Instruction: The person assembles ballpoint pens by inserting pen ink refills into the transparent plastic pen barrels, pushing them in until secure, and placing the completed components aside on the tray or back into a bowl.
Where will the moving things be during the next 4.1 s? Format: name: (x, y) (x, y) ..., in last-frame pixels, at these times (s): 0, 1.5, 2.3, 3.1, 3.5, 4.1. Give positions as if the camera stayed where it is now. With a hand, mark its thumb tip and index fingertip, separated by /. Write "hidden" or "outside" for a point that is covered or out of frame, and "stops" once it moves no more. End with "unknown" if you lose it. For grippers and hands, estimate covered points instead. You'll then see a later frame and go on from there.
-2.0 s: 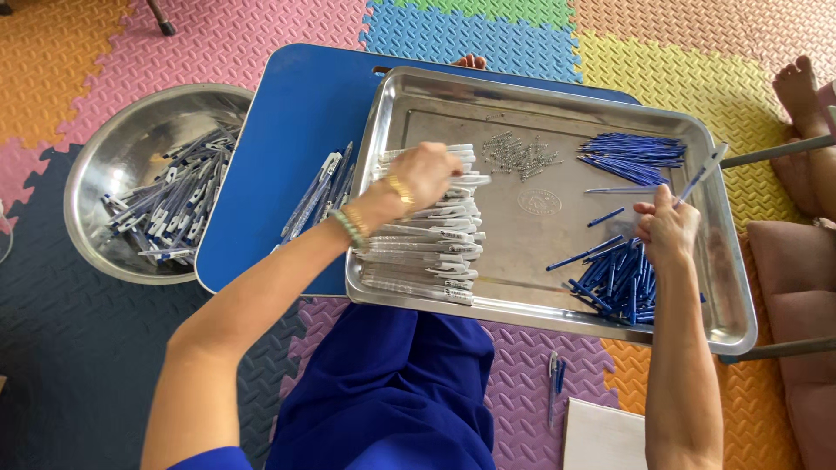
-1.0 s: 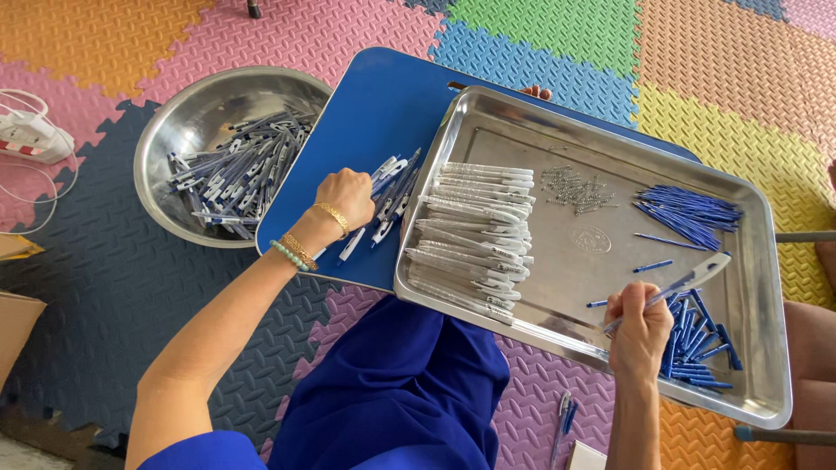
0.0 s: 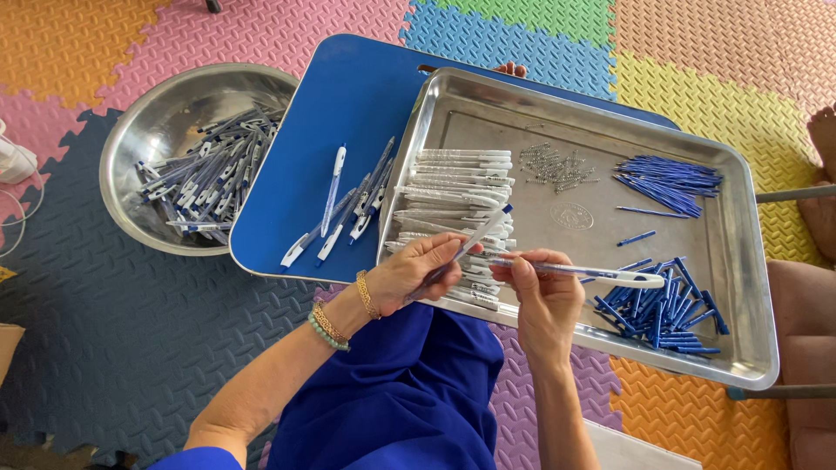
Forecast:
clear pen with white clip and blue button: (577, 272) (628, 290) (688, 272) (638, 243) (688, 231) (709, 200)
clear pen barrel with white clip: (460, 252) (501, 293) (505, 316) (576, 231) (558, 191) (559, 183)
thin blue ink refill: hidden hidden hidden (604, 258) (612, 229) (619, 217)
blue plastic pen plunger: (506, 210) (542, 268) (634, 269) hidden hidden hidden
left hand: (457, 241)/(477, 242) (491, 294)/(511, 282) (502, 321)/(526, 306) (577, 219)/(570, 226) (554, 182)/(552, 189) (551, 181)/(557, 181)
right hand: (518, 262)/(523, 257) (573, 276)/(555, 256) (674, 288)/(662, 309) (616, 239)/(588, 237) (646, 236)/(633, 235) (662, 217)/(652, 221)

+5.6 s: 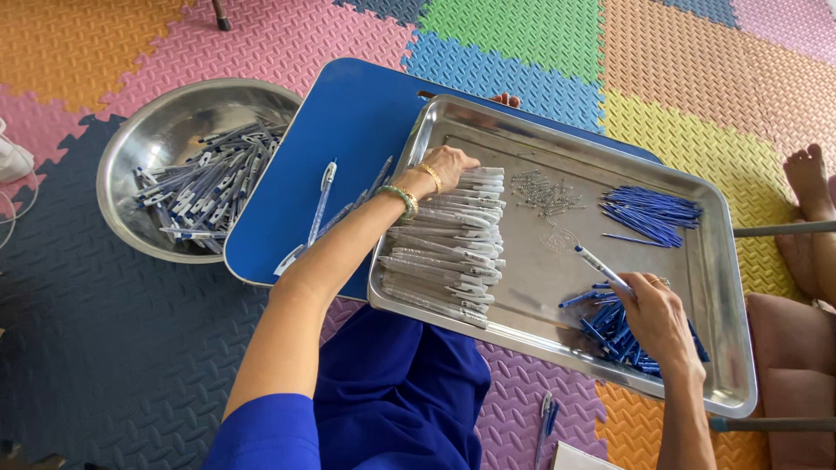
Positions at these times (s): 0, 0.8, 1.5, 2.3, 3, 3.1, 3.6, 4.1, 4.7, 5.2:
clear pen with white clip and blue button: (609, 273) (678, 334) (564, 290) (561, 291) (581, 245) (580, 244) (733, 283) (631, 248) (708, 216) (716, 200)
clear pen barrel with white clip: (321, 202) (325, 205) (450, 278) (460, 290) (474, 309) (473, 316) (481, 333) (527, 301) (553, 198) (473, 154)
thin blue ink refill: hidden hidden hidden hidden hidden hidden (557, 288) (597, 274) (629, 242) (639, 243)
blue plastic pen plunger: hidden hidden (485, 217) (497, 236) (529, 263) (529, 271) (660, 289) (639, 267) (616, 243) (616, 243)
left hand: (444, 162)/(479, 168) (339, 207)/(320, 199) (455, 274)/(471, 258) (466, 292)/(482, 263) (485, 309)/(506, 276) (484, 319)/(508, 283) (490, 334)/(524, 312) (540, 304)/(565, 285) (553, 211)/(554, 207) (472, 156)/(483, 154)
right hand: (616, 290)/(616, 280) (682, 322)/(634, 316) (509, 270)/(511, 268) (496, 272)/(504, 274) (533, 258)/(520, 251) (534, 260)/(521, 265) (703, 274)/(686, 280) (609, 263)/(588, 263) (679, 226)/(663, 232) (682, 211)/(669, 215)

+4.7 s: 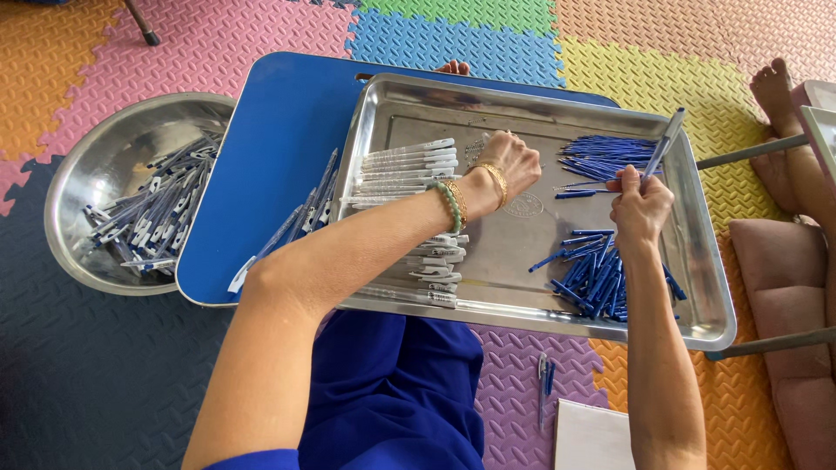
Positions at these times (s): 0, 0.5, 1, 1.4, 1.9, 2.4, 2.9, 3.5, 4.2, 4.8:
clear pen with white clip and blue button: (661, 150) (666, 132) (552, 177) (573, 209) (604, 223) (522, 265) (475, 249) (545, 279) (515, 293) (538, 237)
clear pen barrel with white clip: (507, 159) (417, 128) (413, 148) (409, 153) (409, 153) (409, 153) (409, 153) hidden hidden hidden
clear pen barrel with white clip: (265, 249) hidden hidden hidden (266, 254) (239, 243) (365, 308) (402, 310) (417, 304) (440, 281)
blue plastic pen plunger: hidden hidden hidden hidden hidden hidden hidden (445, 245) (458, 240) (498, 242)
left hand: (510, 172)/(510, 168) (418, 130)/(429, 126) (401, 155)/(417, 145) (394, 154)/(403, 131) (295, 223)/(292, 202) (253, 226)/(249, 219) (364, 327)/(353, 318) (411, 309)/(431, 284) (432, 302)/(441, 272) (461, 279)/(474, 254)
right hand: (634, 166)/(620, 174) (634, 149)/(622, 156) (565, 192)/(566, 188) (586, 229)/(596, 231) (584, 242)/(576, 247) (492, 289)/(475, 287) (445, 265)/(442, 246) (516, 273)/(489, 275) (449, 282)/(461, 279) (506, 233)/(487, 227)

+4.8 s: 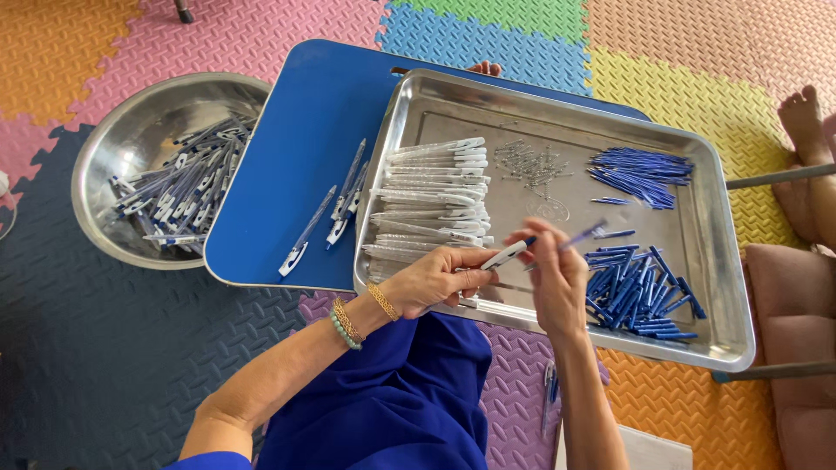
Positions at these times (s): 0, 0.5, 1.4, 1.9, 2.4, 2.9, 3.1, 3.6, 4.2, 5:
clear pen with white clip and blue button: (575, 239) (719, 204) (716, 252) (699, 257) (700, 275) (657, 275) (633, 275) (542, 272) (514, 244) (560, 305)
clear pen barrel with white clip: (473, 274) (479, 254) (566, 192) (539, 156) (479, 139) (441, 149) (441, 149) (441, 149) hidden hidden
clear pen barrel with white clip: (307, 232) (307, 232) (307, 232) (307, 232) (307, 232) (307, 232) (308, 235) (322, 218) (440, 318) (461, 301)
thin blue ink refill: hidden (563, 237) (599, 207) (602, 217) stops
blue plastic pen plunger: (529, 242) (630, 229) (621, 251) (621, 251) hidden hidden hidden hidden hidden hidden
left hand: (492, 274)/(505, 251) (495, 260)/(510, 239) (559, 186)/(566, 196) (544, 167)/(533, 162) (504, 149)/(485, 146) (367, 151)/(359, 156) (330, 188)/(320, 186) (325, 213)/(327, 199) (447, 324)/(470, 297) (468, 307)/(484, 278)
right hand: (543, 232)/(523, 225) (676, 213)/(656, 221) (684, 265)/(669, 279) (683, 276)/(681, 268) (674, 289)/(660, 285) (628, 296)/(613, 293) (606, 299)/(592, 296) (515, 304)/(499, 296) (494, 275)/(480, 275) (494, 287)/(498, 286)

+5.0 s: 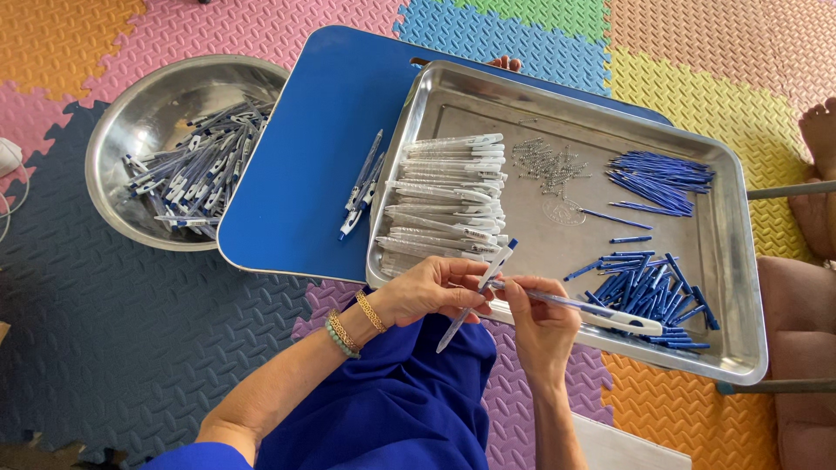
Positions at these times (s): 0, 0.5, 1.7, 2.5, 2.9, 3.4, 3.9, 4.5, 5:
clear pen with white clip and blue button: (575, 305) (561, 346) (698, 253) (719, 195) (712, 203) (702, 225) (719, 192) (632, 193) (618, 196)
clear pen barrel with white clip: (475, 296) (475, 298) (555, 238) (550, 148) (564, 133) (525, 159) (464, 142) (458, 137) (458, 137)
blue plastic pen plunger: (512, 244) (515, 242) (641, 240) stops
left hand: (481, 303)/(497, 275) (489, 301)/(500, 272) (557, 241)/(551, 249) (555, 155)/(558, 158) (576, 150)/(556, 146) (532, 175)/(514, 177) (456, 150)/(471, 145) (577, 205)/(582, 202) (592, 211)/(585, 207)
right hand: (508, 284)/(512, 283) (496, 286)/(505, 285) (680, 275)/(663, 289) (691, 206)/(680, 217) (690, 224)/(685, 218) (673, 247)/(659, 246) (697, 203)/(691, 210) (635, 216)/(644, 214) (617, 218)/(621, 209)

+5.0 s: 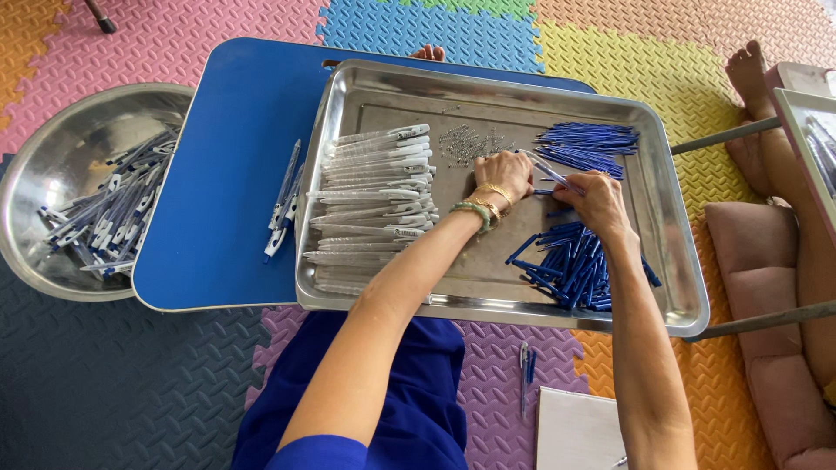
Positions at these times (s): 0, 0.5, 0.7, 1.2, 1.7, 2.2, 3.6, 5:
clear pen with white clip and blue button: (551, 172) (572, 156) (563, 178) (609, 187) (555, 271) (452, 237) (486, 287) (587, 202)
clear pen barrel with white clip: (285, 184) (285, 184) (285, 184) (285, 184) (267, 176) (367, 282) (390, 303) (424, 343)
blue plastic pen plunger: hidden hidden hidden hidden hidden hidden (414, 242) (514, 251)
left hand: (533, 190)/(526, 186) (487, 166)/(488, 166) (483, 155)/(488, 150) (284, 190)/(276, 175) (262, 187)/(272, 184) (376, 288)/(375, 278) (400, 304)/(413, 268) (439, 341)/(476, 285)
right hand: (554, 194)/(557, 184) (591, 184)/(588, 173) (575, 197)/(575, 186) (599, 213)/(608, 229) (512, 263)/(498, 275) (436, 245)/(410, 244) (419, 281)/(428, 278) (552, 224)/(537, 229)

